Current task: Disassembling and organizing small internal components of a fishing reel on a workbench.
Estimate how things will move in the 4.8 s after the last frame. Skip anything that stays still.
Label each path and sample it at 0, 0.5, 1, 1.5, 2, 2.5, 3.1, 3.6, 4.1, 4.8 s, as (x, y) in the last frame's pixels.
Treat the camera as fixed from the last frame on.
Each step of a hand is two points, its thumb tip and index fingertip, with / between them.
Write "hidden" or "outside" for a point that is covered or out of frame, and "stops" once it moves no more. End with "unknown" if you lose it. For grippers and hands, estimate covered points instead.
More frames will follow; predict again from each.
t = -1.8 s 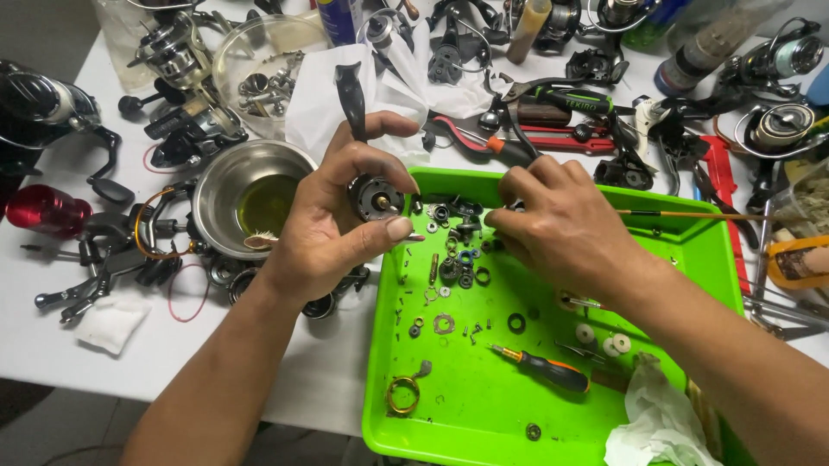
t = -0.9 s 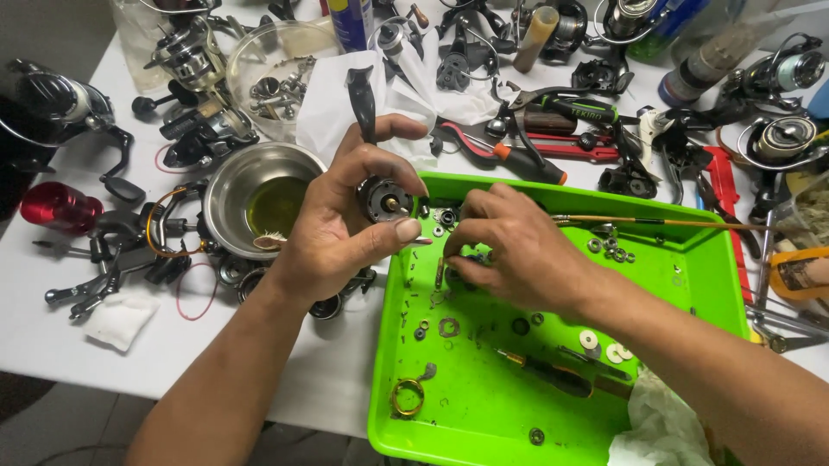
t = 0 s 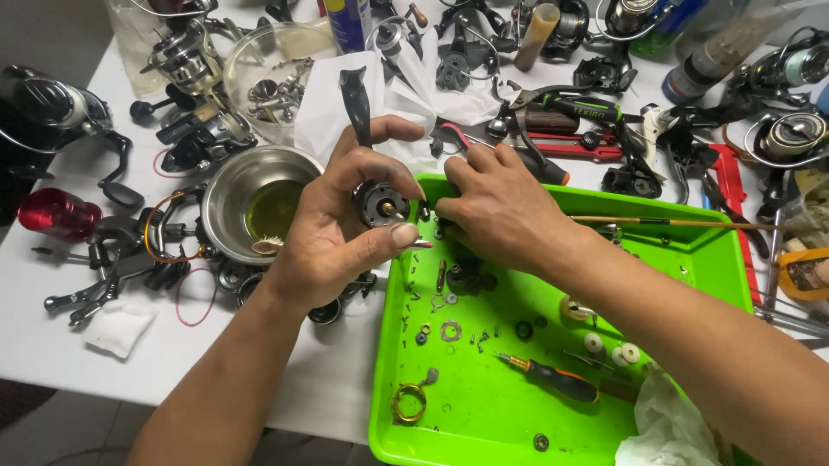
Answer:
right hand: (447, 226)/(457, 217) (448, 219)/(426, 202) (437, 205)/(450, 211) (444, 214)/(457, 202) (484, 338)/(480, 315) (475, 335)/(495, 312) (461, 255)/(464, 235) (432, 231)/(436, 223) (480, 214)/(480, 213) (499, 217)/(467, 201)

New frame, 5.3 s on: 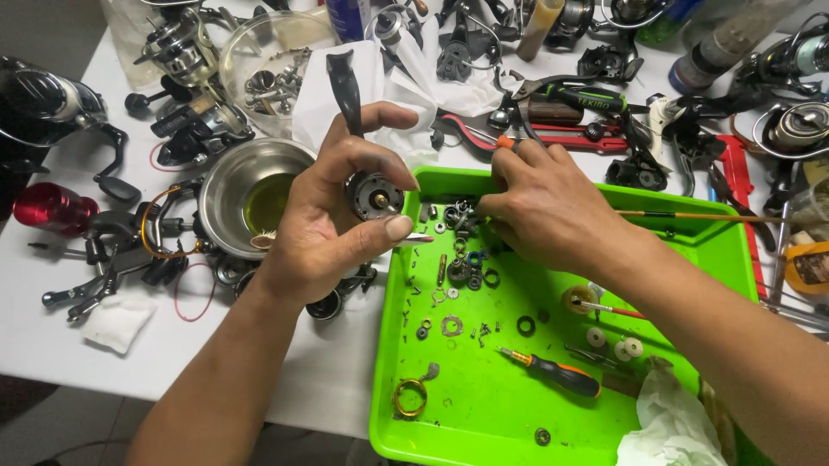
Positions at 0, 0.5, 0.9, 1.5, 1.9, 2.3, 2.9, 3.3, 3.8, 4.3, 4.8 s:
right hand: (496, 224)/(496, 218) (482, 238)/(487, 218) (457, 257)/(456, 240) (535, 250)/(538, 235) (542, 254)/(549, 265) (447, 308)/(450, 301) (472, 212)/(472, 206) (473, 236)/(454, 188) (496, 219)/(483, 194) (477, 210)/(455, 200) (454, 210)/(457, 207)

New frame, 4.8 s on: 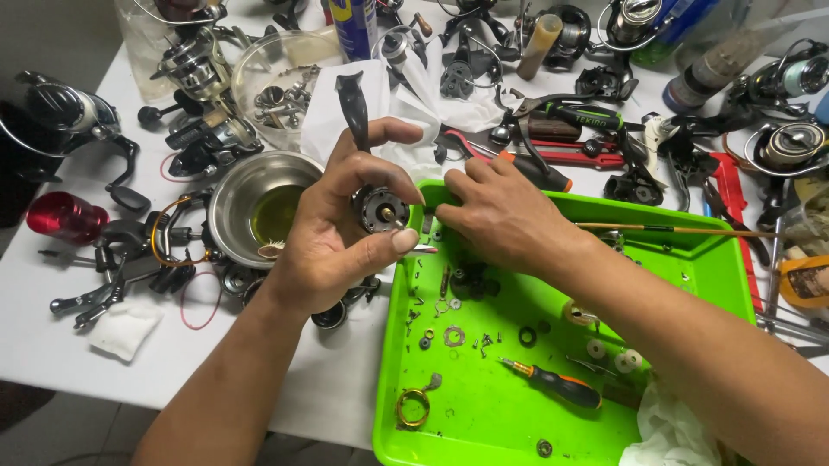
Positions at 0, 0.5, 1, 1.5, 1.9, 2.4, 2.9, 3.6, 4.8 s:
right hand: (456, 222)/(459, 220) (472, 227)/(467, 226) (472, 270)/(478, 254) (444, 332)/(448, 325) (428, 345)/(441, 336) (436, 381)/(446, 370) (468, 360)/(426, 338) (473, 335)/(435, 310) (472, 332)/(429, 309)

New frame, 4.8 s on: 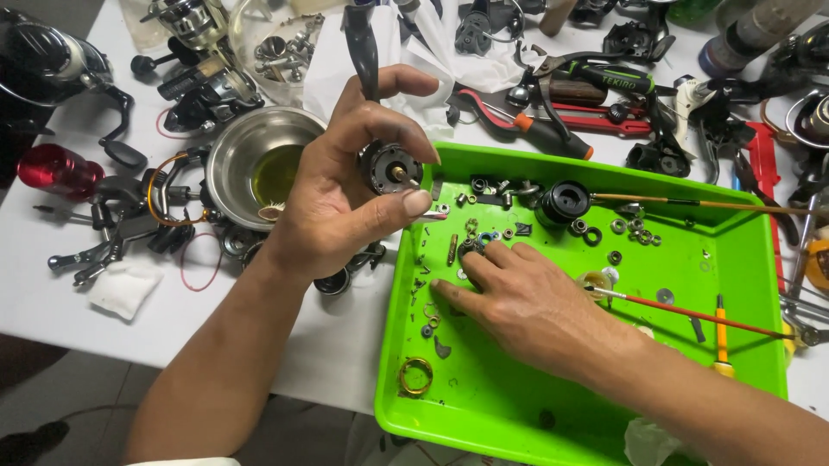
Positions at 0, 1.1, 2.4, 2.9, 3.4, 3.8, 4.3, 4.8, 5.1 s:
black fishing reel body: (387, 160) (452, 207) (453, 195) (460, 195) (455, 195) stops
crumpled stained white tissue: (658, 441) (658, 441) (658, 441) (708, 443) (694, 435) (680, 427) stops
left hand: (424, 196)/(425, 160) (477, 259)/(490, 211) (471, 230)/(479, 204) (479, 229)/(486, 203) (474, 231)/(484, 204) (475, 231)/(485, 205) (478, 236)/(486, 210) stops
right hand: (479, 306)/(436, 281) (510, 262)/(498, 243) (764, 302)/(777, 295) (741, 447)/(724, 435) (732, 447)/(729, 444) (718, 441)/(719, 431) (711, 433)/(698, 397) (719, 448)/(718, 378) (729, 452)/(718, 409)

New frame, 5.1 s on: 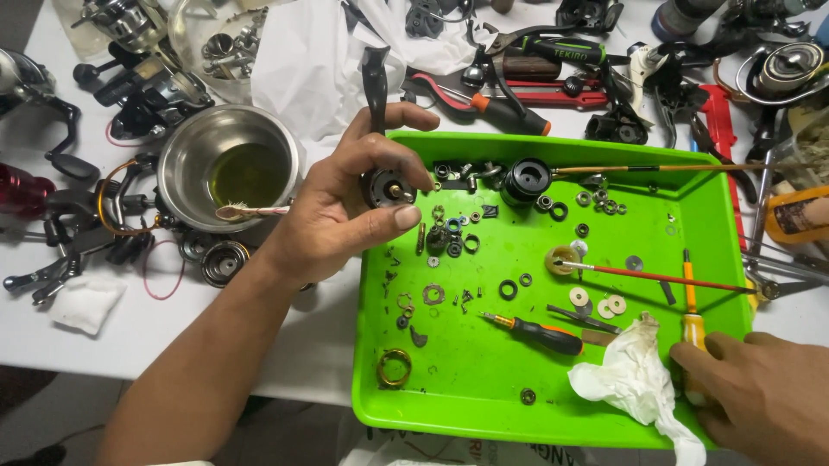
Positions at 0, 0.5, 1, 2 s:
black fishing reel body: (386, 180) (399, 191) (412, 204) (467, 214)
left hand: (411, 213)/(421, 190) (426, 228)/(433, 204) (452, 252)/(446, 218) (507, 243)/(512, 226)
right hand: (702, 408)/(690, 368) (493, 302)/(497, 284) (481, 289)/(490, 283) (528, 243)/(528, 222)

